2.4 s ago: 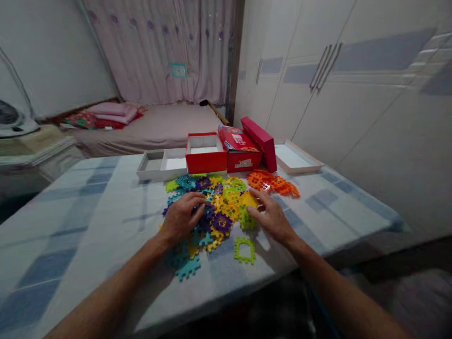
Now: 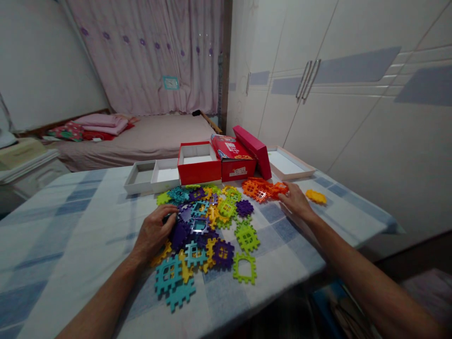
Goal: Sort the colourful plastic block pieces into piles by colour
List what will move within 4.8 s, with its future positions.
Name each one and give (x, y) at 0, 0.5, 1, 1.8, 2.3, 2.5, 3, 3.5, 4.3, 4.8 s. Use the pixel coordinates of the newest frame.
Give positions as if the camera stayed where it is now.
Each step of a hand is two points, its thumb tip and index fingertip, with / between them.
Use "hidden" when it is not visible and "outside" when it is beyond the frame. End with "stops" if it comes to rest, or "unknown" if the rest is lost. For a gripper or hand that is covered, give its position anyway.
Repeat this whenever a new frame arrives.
bunch of yellow block pieces: hidden (214, 212) (214, 212) (209, 207) (209, 207) (212, 196) (279, 187) (307, 176) (312, 184) (307, 184)
left hand: (177, 213)/(180, 213) (195, 228)/(197, 212) (198, 230)/(200, 215) (184, 213)/(187, 203) (173, 208)/(181, 200) (174, 208)/(181, 200) (177, 210)/(182, 204) stops
right hand: (281, 194)/(281, 182) (224, 218)/(219, 199) (218, 220)/(220, 208) (211, 212)/(207, 194) (215, 206)/(207, 195) (219, 198)/(218, 188) (281, 184)/(283, 178) (308, 176)/(311, 173) (318, 184)/(317, 181) (305, 185)/(301, 178)

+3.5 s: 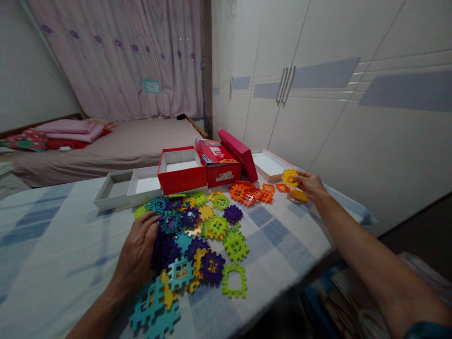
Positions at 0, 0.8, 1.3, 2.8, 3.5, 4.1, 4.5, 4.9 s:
bunch of yellow block pieces: (290, 177) (296, 184) (290, 184) (291, 189) stops
left hand: (155, 225)/(163, 218) (156, 225)/(164, 222) (157, 225)/(165, 219) (170, 233)/(174, 218) (177, 238)/(180, 226) stops
right hand: (291, 177)/(294, 173) (301, 183)/(300, 180) (289, 185)/(285, 179) (200, 218)/(197, 211) (202, 219)/(202, 210) (199, 211)/(199, 213) (198, 214)/(197, 215) (195, 226)/(196, 222)

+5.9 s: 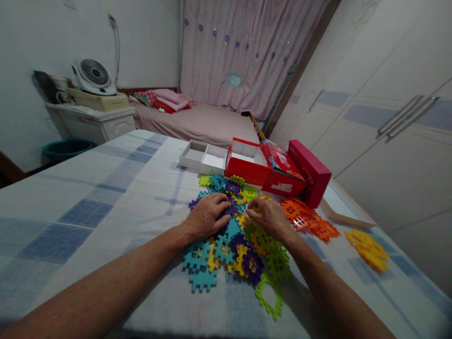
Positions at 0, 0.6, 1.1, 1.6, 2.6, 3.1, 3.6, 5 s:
yellow block piece: (244, 220) (243, 216) (283, 209) (366, 242) (372, 240) stops
yellow frame block piece: hidden hidden (241, 196) (241, 196) (241, 196) (240, 196) (272, 189) (262, 204)
right hand: (250, 209)/(249, 210) (251, 209)/(251, 211) (296, 209)/(295, 210) (378, 247)/(376, 248) (314, 215)/(308, 211) (240, 203)/(242, 192) (274, 190)/(271, 196) (264, 201)/(262, 202)

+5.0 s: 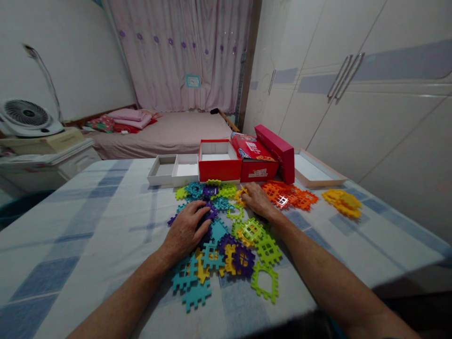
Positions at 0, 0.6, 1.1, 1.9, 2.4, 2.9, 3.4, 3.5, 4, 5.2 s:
yellow frame block piece: (241, 197) (286, 178) (331, 198) (335, 201) (335, 201) hidden hidden hidden hidden hidden
yellow window block piece: (230, 259) (230, 259) (230, 259) (230, 259) (230, 259) (230, 259) (230, 259) (232, 245) stops
purple window block piece: (243, 260) (243, 260) (243, 260) (243, 260) (243, 260) (243, 260) (243, 247) (243, 245) (249, 233) hidden
left hand: (210, 219)/(211, 210) (210, 220)/(211, 210) (210, 220)/(211, 210) (207, 216)/(208, 208) (207, 216)/(207, 208) (207, 216)/(207, 208) (208, 217)/(209, 208) (210, 220)/(212, 210) (219, 240)/(219, 230) (218, 232)/(222, 225)
right hand: (244, 193)/(243, 194) (287, 178)/(284, 175) (333, 193)/(330, 186) (255, 242)/(248, 223) (246, 202)/(242, 200) (240, 230)/(236, 216) (244, 249)/(237, 245) (246, 231)/(242, 229) (245, 222)/(245, 224) (237, 236)/(228, 235)

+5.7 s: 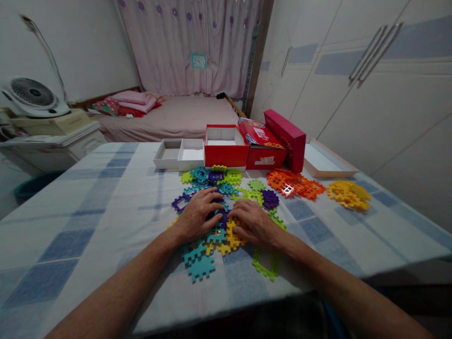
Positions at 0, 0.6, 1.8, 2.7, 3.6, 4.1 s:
yellow window block piece: (232, 232) (294, 195) (342, 202) (342, 202) hidden hidden
yellow lattice block piece: (227, 247) (227, 247) (227, 247) (226, 239) (299, 199) (341, 196)
left hand: (221, 215)/(226, 211) (219, 212)/(223, 208) (201, 191)/(205, 191) (199, 191)/(203, 191) (201, 193)/(204, 193) (196, 190)/(200, 190)
right hand: (236, 228)/(228, 219) (293, 193)/(293, 186) (241, 230)/(229, 215) (229, 250)/(223, 228) (296, 206)/(295, 197) (332, 189)/(336, 185)

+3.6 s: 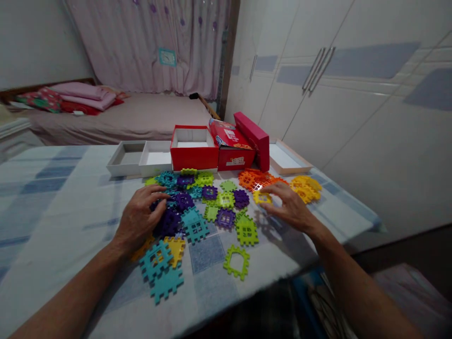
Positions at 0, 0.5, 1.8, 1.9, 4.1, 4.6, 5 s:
yellow lattice block piece: (262, 197) (298, 190) (280, 201) (280, 201) hidden hidden hidden
solid yellow block piece: (175, 250) (175, 250) (178, 233) (153, 247) (268, 177) (297, 180) (299, 183)
yellow frame block piece: (143, 250) (143, 250) (143, 250) (143, 250) (270, 180) (296, 183) (300, 186)
left hand: (167, 200)/(171, 199) (160, 197)/(166, 197) (136, 189)/(140, 187) (132, 190)/(135, 187) unknown
right hand: (262, 204)/(261, 195) (292, 184)/(295, 181) (187, 229)/(179, 226) (166, 239)/(162, 238) (273, 179)/(266, 169) (298, 174)/(292, 171) (242, 192)/(239, 186)

